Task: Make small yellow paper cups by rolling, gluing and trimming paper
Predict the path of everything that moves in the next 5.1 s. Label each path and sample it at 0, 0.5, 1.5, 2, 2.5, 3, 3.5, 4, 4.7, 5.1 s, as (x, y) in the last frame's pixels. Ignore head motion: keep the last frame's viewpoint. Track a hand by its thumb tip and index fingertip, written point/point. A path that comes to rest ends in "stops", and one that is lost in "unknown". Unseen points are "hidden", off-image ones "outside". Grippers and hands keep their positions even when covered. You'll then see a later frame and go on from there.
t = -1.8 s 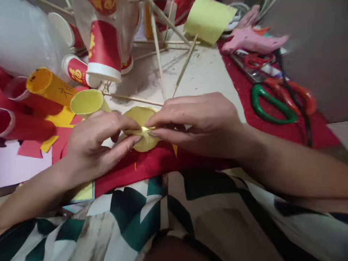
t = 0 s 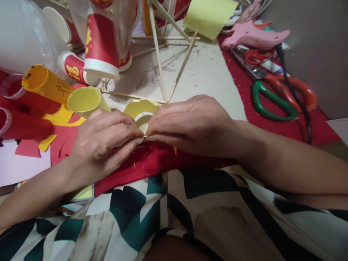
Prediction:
left hand: (141, 141)/(140, 138) (138, 138)/(141, 124) (135, 139)/(138, 128) (131, 135)/(143, 136) (142, 138)/(140, 134) (141, 136)/(142, 136) (139, 134)/(138, 137) (140, 142)/(136, 150) (137, 139)/(140, 134) (136, 137)/(140, 136)
right hand: (148, 138)/(148, 139) (150, 132)/(142, 128) (150, 128)/(146, 133) (149, 131)/(143, 134) (148, 129)/(149, 133) (147, 131)/(146, 134) (149, 130)/(148, 135) (152, 135)/(143, 135) (149, 132)/(145, 140) (152, 134)/(145, 134)

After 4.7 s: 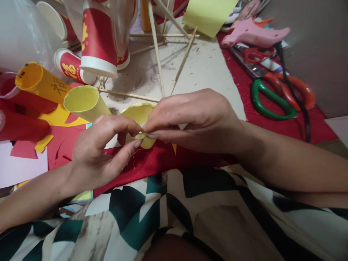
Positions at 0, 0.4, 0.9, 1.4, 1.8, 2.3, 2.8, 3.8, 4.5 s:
left hand: (136, 140)/(139, 135) (135, 138)/(139, 136) (135, 138)/(143, 135) (139, 137)/(139, 131) (137, 133)/(138, 135) (140, 140)/(141, 139) (141, 138)/(141, 136) (137, 137)/(135, 131) (138, 137)/(138, 136)
right hand: (148, 133)/(144, 140) (151, 135)/(144, 134) (151, 131)/(140, 130) (151, 125)/(152, 128) (149, 127)/(150, 128) (152, 131)/(148, 136) (151, 131)/(149, 135) (149, 129)/(145, 127) (149, 130)/(146, 132)

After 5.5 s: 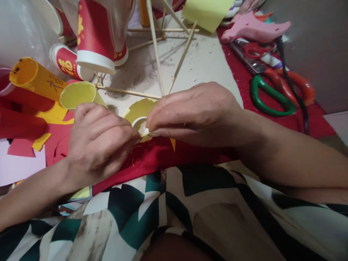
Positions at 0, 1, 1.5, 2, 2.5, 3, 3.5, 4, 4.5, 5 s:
pale yellow paper cup: (141, 120) (135, 116) (138, 118) (139, 114) (143, 115) (141, 107) (137, 106) (139, 106) stops
left hand: (136, 140)/(137, 138) (135, 142)/(137, 146) (134, 135)/(137, 133) (134, 130)/(136, 123) (135, 126)/(133, 120) (133, 119)/(132, 115) (131, 120)/(130, 126) (135, 122)/(139, 117) (135, 119)/(137, 119) (136, 123)/(138, 124)
right hand: (150, 131)/(150, 133) (160, 128)/(165, 132) (155, 132)/(150, 136) (146, 131)/(137, 130) (148, 123)/(143, 125) (147, 113)/(142, 115) (149, 113)/(146, 118) (148, 113)/(145, 118) (148, 111)/(145, 119) (148, 117)/(147, 120)

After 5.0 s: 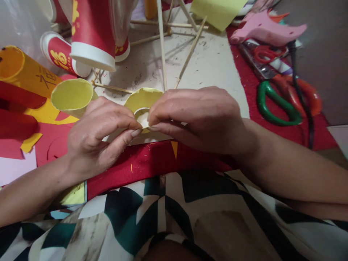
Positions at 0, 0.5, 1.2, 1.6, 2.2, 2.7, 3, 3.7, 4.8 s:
pale yellow paper cup: (144, 110) (143, 113) (147, 118) (146, 116) (147, 118) (146, 118) (146, 118) (149, 117) (146, 115)
left hand: (138, 130)/(140, 132) (141, 130)/(140, 131) (142, 133)/(144, 128) (142, 133)/(141, 125) (144, 133)/(148, 132) (143, 134)/(145, 130) (143, 133)/(145, 133) (147, 134)/(147, 132) (139, 135)/(142, 131)
right hand: (152, 125)/(149, 127) (161, 113)/(149, 115) (159, 122)/(157, 125) (155, 134)/(149, 129) (153, 129)/(152, 132) (152, 127)/(149, 126) (155, 129)/(155, 134) (157, 133)/(152, 134) (154, 139)/(153, 142)

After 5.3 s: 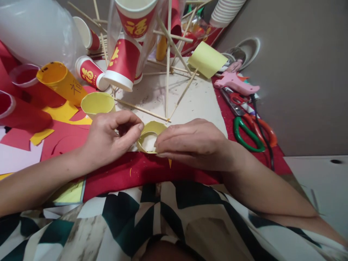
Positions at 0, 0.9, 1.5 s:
pale yellow paper cup: (152, 138) (160, 153) (167, 129)
left hand: (140, 126)/(140, 132) (157, 137)/(149, 146) (154, 131)/(154, 135)
right hand: (160, 154)/(159, 158) (163, 135)/(161, 139) (181, 127)/(175, 121)

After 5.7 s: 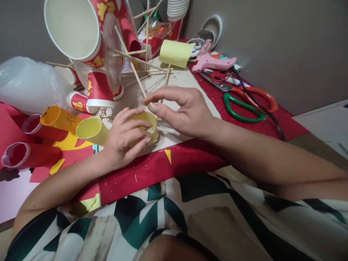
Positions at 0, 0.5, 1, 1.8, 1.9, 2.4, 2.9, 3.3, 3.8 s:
pale yellow paper cup: (145, 128) (140, 140) (141, 129) (140, 146) (139, 143) (138, 141) (137, 136) stops
left hand: (149, 139)/(149, 140) (137, 124)/(135, 129) (143, 139)/(141, 138) (143, 151)/(142, 134) (139, 146)/(137, 124) (142, 143)/(136, 128) (140, 140)/(133, 134) (141, 138)/(138, 134) (141, 139)/(141, 134)
right hand: (148, 108)/(142, 110) (147, 105)/(142, 112) (146, 107)/(142, 108) (146, 135)/(134, 127) (147, 133)/(137, 121) (144, 136)/(146, 136) (144, 136)/(141, 140) stops

